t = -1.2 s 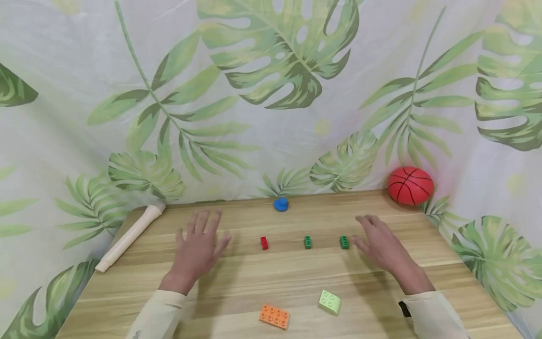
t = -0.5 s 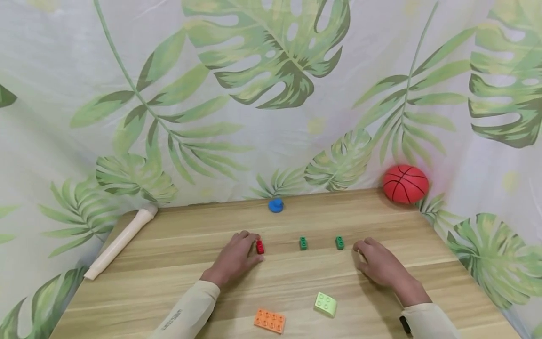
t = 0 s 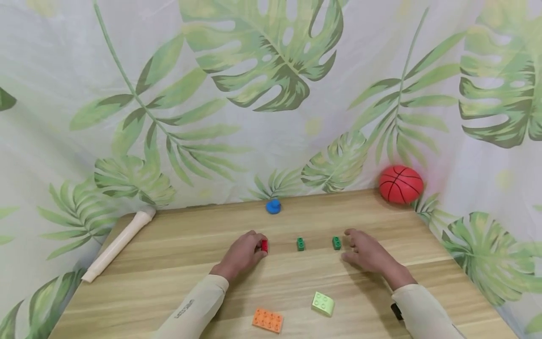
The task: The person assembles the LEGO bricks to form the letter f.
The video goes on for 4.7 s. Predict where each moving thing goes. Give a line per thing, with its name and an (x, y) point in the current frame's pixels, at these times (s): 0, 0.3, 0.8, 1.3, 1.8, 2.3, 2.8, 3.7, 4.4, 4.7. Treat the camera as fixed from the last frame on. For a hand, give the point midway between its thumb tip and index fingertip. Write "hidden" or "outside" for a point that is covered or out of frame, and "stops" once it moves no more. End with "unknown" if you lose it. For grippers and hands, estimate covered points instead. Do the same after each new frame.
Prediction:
small dark green LEGO brick: (336, 243) (336, 244) (337, 247) (315, 242) (272, 242) (267, 241) (263, 246) stops
right hand: (332, 243) (322, 247) (323, 251) (303, 244) (261, 244) (255, 244) (252, 248) (253, 248) (261, 288) (265, 316)

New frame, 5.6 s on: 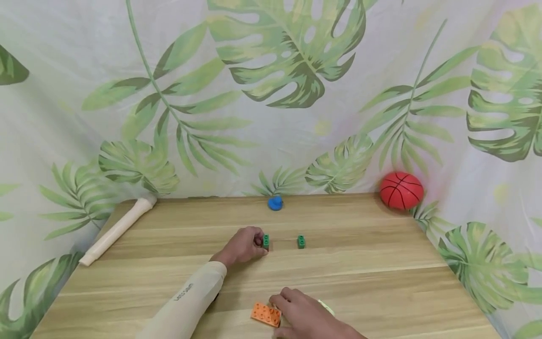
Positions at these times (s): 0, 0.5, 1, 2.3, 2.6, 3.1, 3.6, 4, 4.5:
orange LEGO brick: (266, 315) (264, 315) (270, 302) (269, 239) stops
right hand: (262, 317) (258, 316) (265, 303) (261, 239) stops

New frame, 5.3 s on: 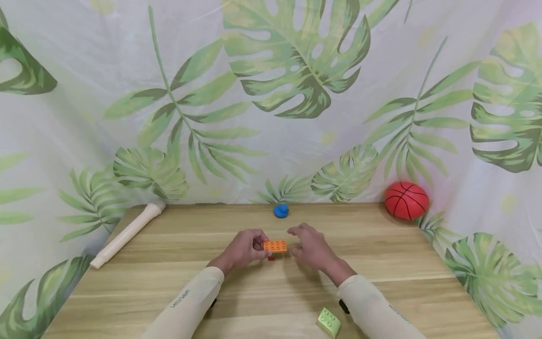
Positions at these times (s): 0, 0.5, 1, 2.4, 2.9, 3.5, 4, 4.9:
small dark green LEGO brick: hidden (306, 250) (307, 249) (291, 233) (273, 240) stops
right hand: (279, 239) (295, 236) (295, 251) (279, 232) (261, 240) stops

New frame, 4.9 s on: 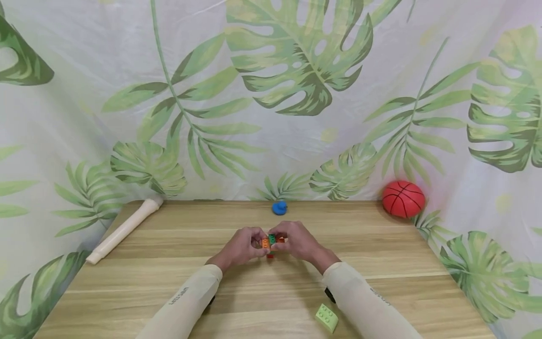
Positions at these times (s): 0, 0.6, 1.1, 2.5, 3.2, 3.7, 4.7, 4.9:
light green LEGO brick: (326, 317) (326, 317) (326, 317) (326, 315) (317, 285) (300, 244) (275, 237) (277, 237)
right hand: (260, 241) (260, 242) (260, 242) (313, 314) (306, 286) (287, 245) (264, 237) (265, 237)

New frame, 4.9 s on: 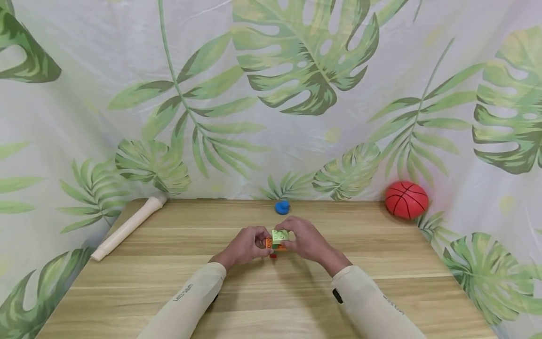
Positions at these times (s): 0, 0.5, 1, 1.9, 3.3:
right hand: (268, 236) (268, 236) (269, 237) (268, 237) (276, 245)

